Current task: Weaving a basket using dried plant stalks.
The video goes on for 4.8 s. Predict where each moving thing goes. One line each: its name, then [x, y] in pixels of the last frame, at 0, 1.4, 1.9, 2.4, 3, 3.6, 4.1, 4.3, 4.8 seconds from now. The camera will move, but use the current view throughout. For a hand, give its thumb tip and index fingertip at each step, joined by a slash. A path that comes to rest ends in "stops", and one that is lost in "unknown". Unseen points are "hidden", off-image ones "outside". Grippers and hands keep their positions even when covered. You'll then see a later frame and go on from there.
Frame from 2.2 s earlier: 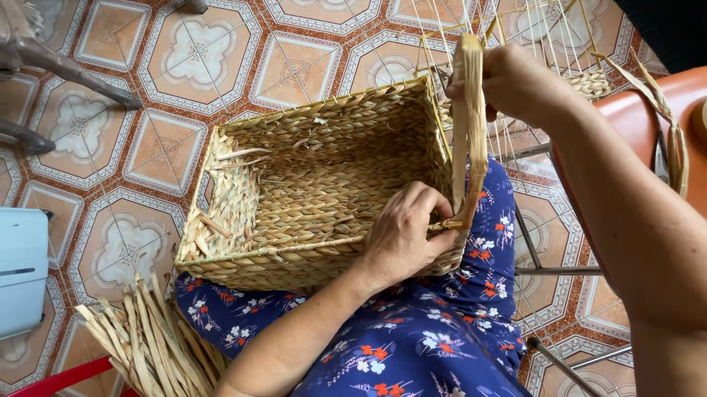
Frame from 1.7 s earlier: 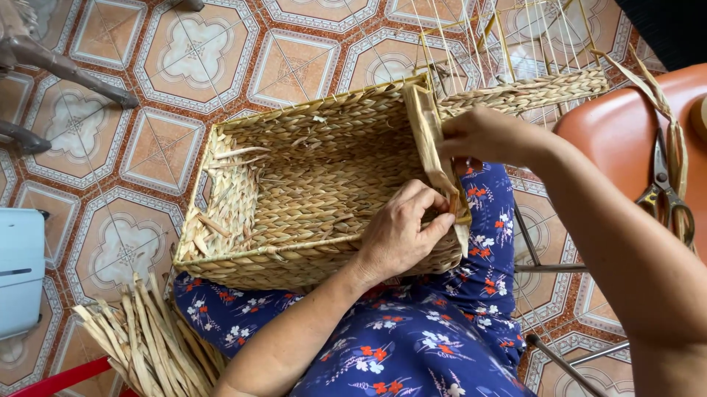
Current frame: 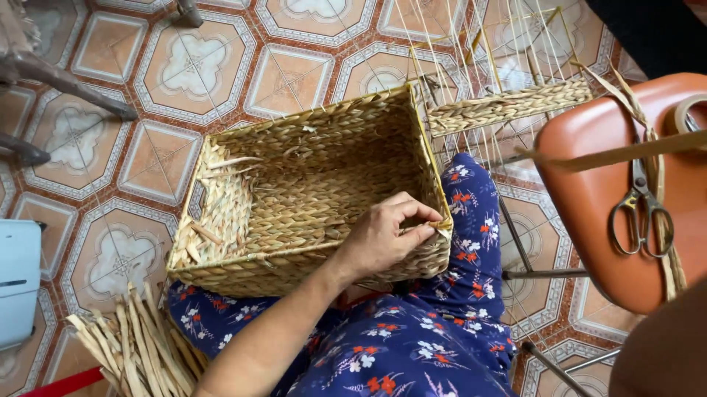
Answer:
long dried plant stalk: hidden [453, 195] [474, 179] [479, 202] [483, 215] [467, 204] [476, 198] [467, 201] [461, 197]
left hand: [435, 233]/[437, 222] [426, 222]/[422, 214] [429, 230]/[426, 220] [436, 227]/[435, 221] [433, 217]/[437, 217] [438, 220]/[431, 225] [434, 216]/[427, 219] [433, 224]/[427, 218] [429, 233]/[426, 222]

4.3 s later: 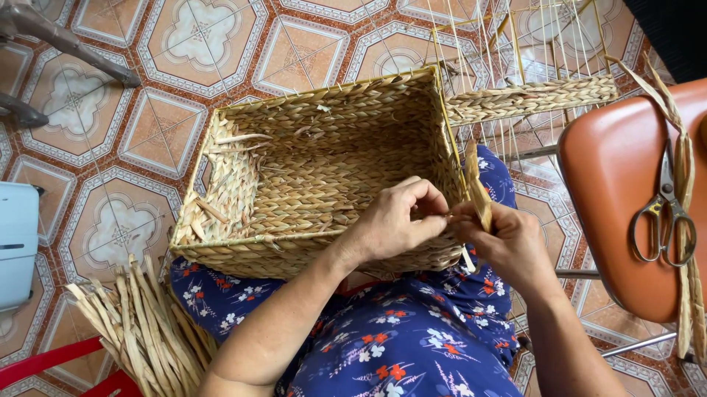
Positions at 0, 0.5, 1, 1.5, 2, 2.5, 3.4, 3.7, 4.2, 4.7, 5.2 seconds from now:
long dried plant stalk: [477, 193] [472, 189] [595, 178] [632, 216] [580, 236] [587, 235] [539, 183] [497, 232] [574, 147] [485, 42] [443, 27]
left hand: [441, 215]/[435, 209] [437, 225]/[434, 213] [437, 221]/[436, 214] [430, 214]/[429, 209] [419, 216]/[428, 193] [436, 223]/[433, 217] [442, 231]/[438, 220] [435, 215]/[432, 213] stops
right hand: [456, 225]/[453, 214] [455, 217]/[456, 209] [582, 189]/[606, 192] outside/[696, 254] [689, 232]/[652, 220] [672, 227]/[633, 208] [459, 220]/[458, 198] [508, 252]/[509, 230] unknown

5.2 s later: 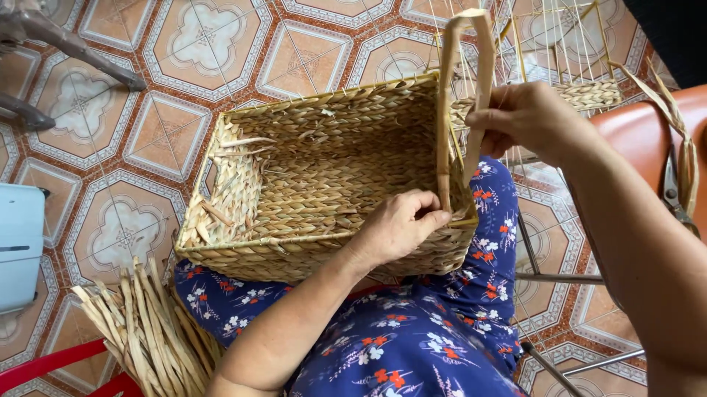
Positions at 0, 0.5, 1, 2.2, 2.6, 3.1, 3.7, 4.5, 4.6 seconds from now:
long dried plant stalk: [455, 33] [437, 77] [444, 105] [440, 144] [518, 323] [536, 351] [535, 342] [491, 77] [524, 83]
left hand: [446, 216]/[440, 215] [447, 214]/[442, 211] [451, 221]/[442, 210] [445, 212]/[439, 217] [445, 212]/[436, 218] [446, 214]/[437, 221] [439, 230]/[451, 221] [452, 208]/[443, 215] [454, 205]/[444, 210]
right hand: [474, 124]/[470, 129] [449, 159]/[455, 161] [451, 162]/[446, 163] [468, 247]/[465, 232] [540, 287]/[539, 259] [476, 307]/[470, 290] [510, 327]/[501, 314] [515, 42]/[498, 29] [568, 25]/[559, 18]

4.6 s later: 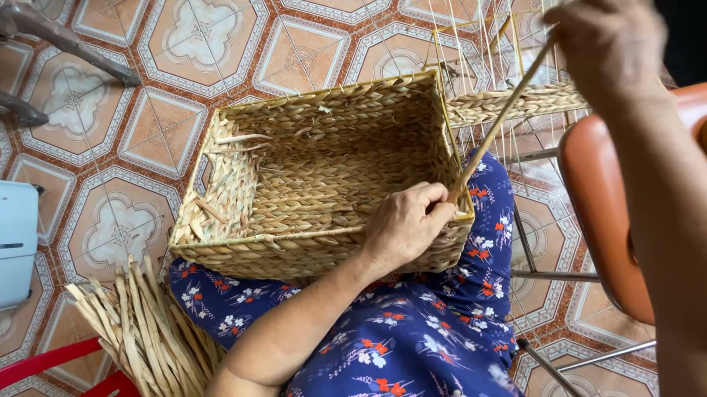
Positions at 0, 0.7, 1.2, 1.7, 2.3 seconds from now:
long dried plant stalk: [521, 86] [469, 101] [445, 119] [449, 127] [434, 160]
left hand: [452, 207]/[443, 212] [451, 210]/[445, 206] [452, 225]/[443, 207] [453, 231]/[442, 210] [455, 215]/[446, 216]
right hand: [565, 28]/[557, 22] [469, 83]/[466, 108] [443, 105]/[448, 126] [436, 135]/[443, 141] [482, 234]/[481, 211]

